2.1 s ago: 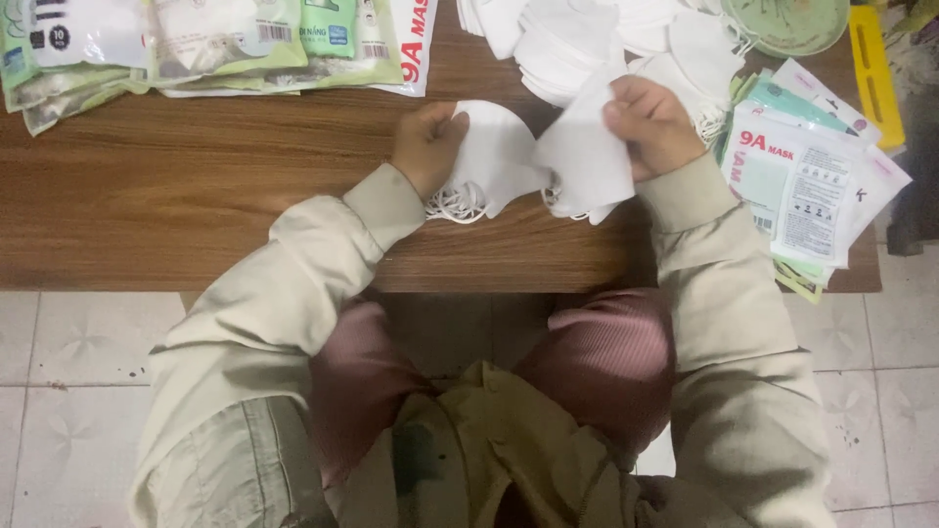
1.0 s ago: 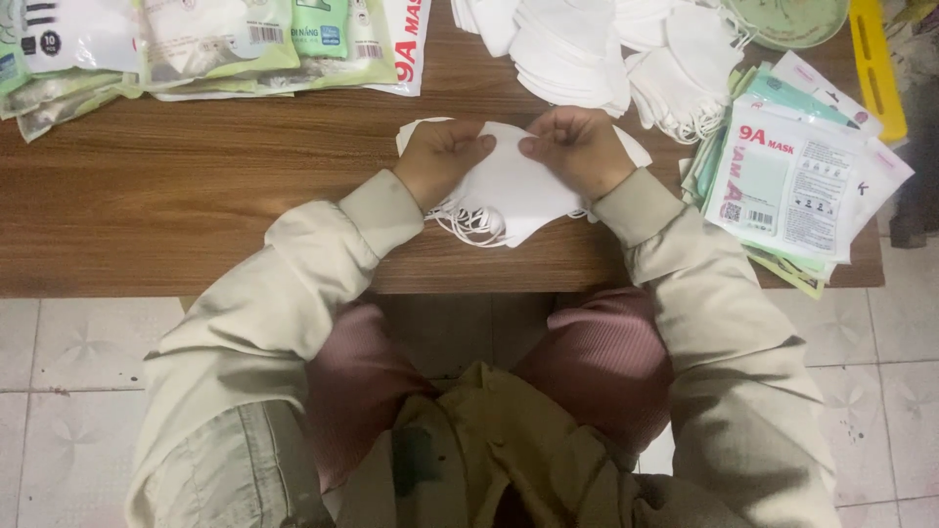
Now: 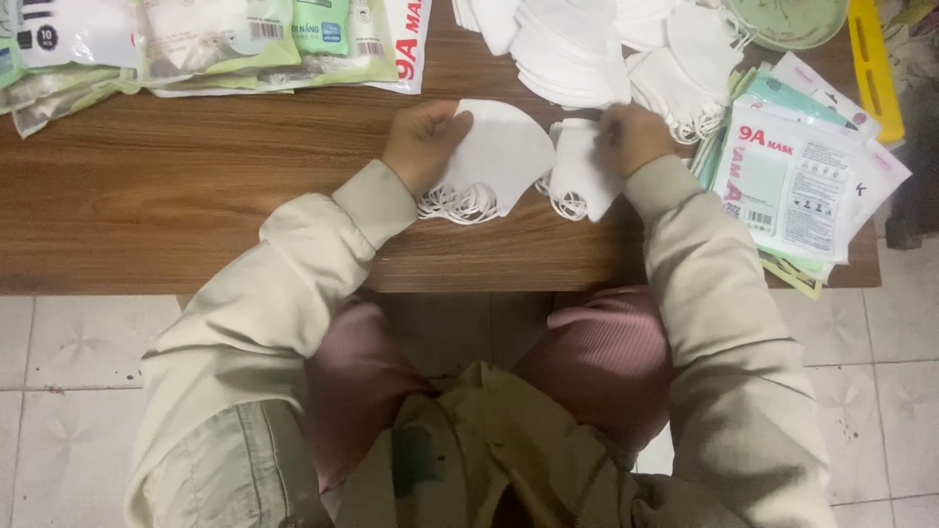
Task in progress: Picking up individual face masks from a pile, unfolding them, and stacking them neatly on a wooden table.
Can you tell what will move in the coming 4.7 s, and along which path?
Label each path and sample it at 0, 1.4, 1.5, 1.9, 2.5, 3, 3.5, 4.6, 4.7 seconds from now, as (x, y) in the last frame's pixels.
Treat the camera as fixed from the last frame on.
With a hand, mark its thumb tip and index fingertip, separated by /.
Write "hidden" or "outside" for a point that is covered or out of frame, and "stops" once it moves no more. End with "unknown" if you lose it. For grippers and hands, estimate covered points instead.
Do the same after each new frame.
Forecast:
white face mask: (585, 164) (506, 165) (501, 159) (498, 154) (484, 151) hidden hidden hidden hidden
white face mask: hidden (582, 168) (582, 168) (582, 168) (584, 143) (509, 170) (500, 169) (495, 151) (493, 150)
left hand: (470, 115)/(479, 110) (481, 129)/(488, 122) (476, 123)/(485, 116) (468, 120)/(477, 115) (460, 116)/(468, 114) (481, 130)/(487, 123) (477, 127)/(485, 115) (464, 137)/(484, 119) (464, 136)/(483, 119)
right hand: (602, 135)/(601, 133) (557, 131)/(551, 128) (581, 118)/(578, 112) (604, 146)/(598, 138) (599, 103)/(608, 93) (517, 144)/(523, 139) (506, 162)/(521, 119) (599, 148)/(594, 121) (604, 132)/(607, 121)

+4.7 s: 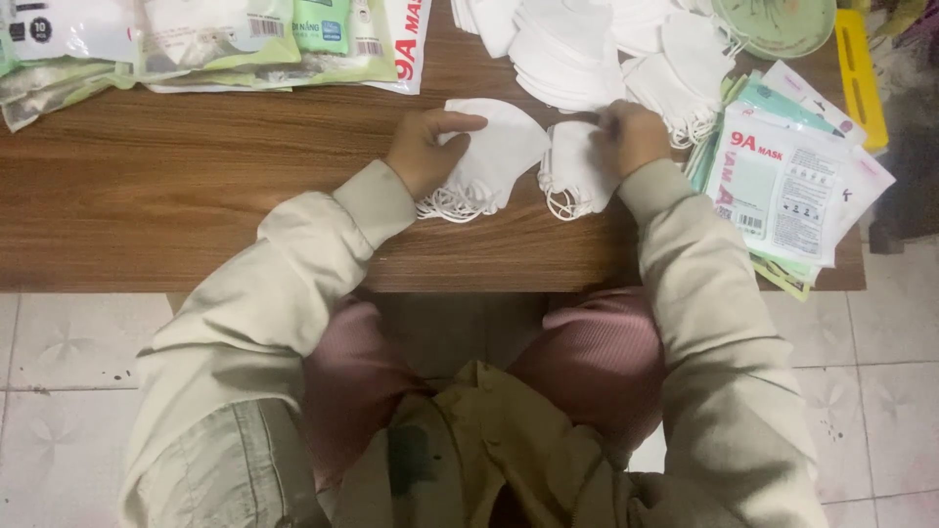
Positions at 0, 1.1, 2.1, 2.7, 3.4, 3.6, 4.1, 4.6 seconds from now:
white face mask: (582, 163) (510, 173) (498, 158) (475, 151) hidden hidden hidden hidden
white face mask: hidden hidden (579, 169) (547, 149) (506, 170) (501, 159) (493, 151) (487, 148)
white face mask: hidden hidden hidden hidden hidden (574, 174) (574, 174) (592, 116)
left hand: (466, 134)/(485, 118) (490, 136)/(494, 142) (473, 124)/(478, 129) (468, 119)/(473, 135) (483, 129)/(487, 143) (476, 123)/(482, 130) (468, 118)/(477, 126) (462, 115)/(467, 133)
right hand: (602, 133)/(605, 123) (517, 138)/(522, 131) (598, 140)/(599, 129) (566, 115)/(568, 110) (519, 135)/(524, 134) (554, 118)/(552, 122) (588, 155)/(578, 129) (628, 87)/(634, 82)

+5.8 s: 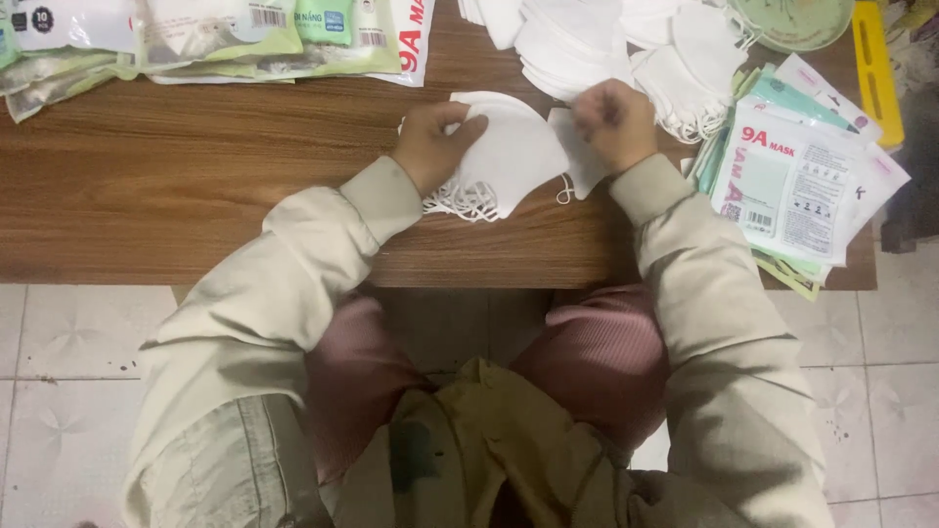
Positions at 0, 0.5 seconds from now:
right hand: (574, 110)/(576, 111) (590, 157)/(596, 137)

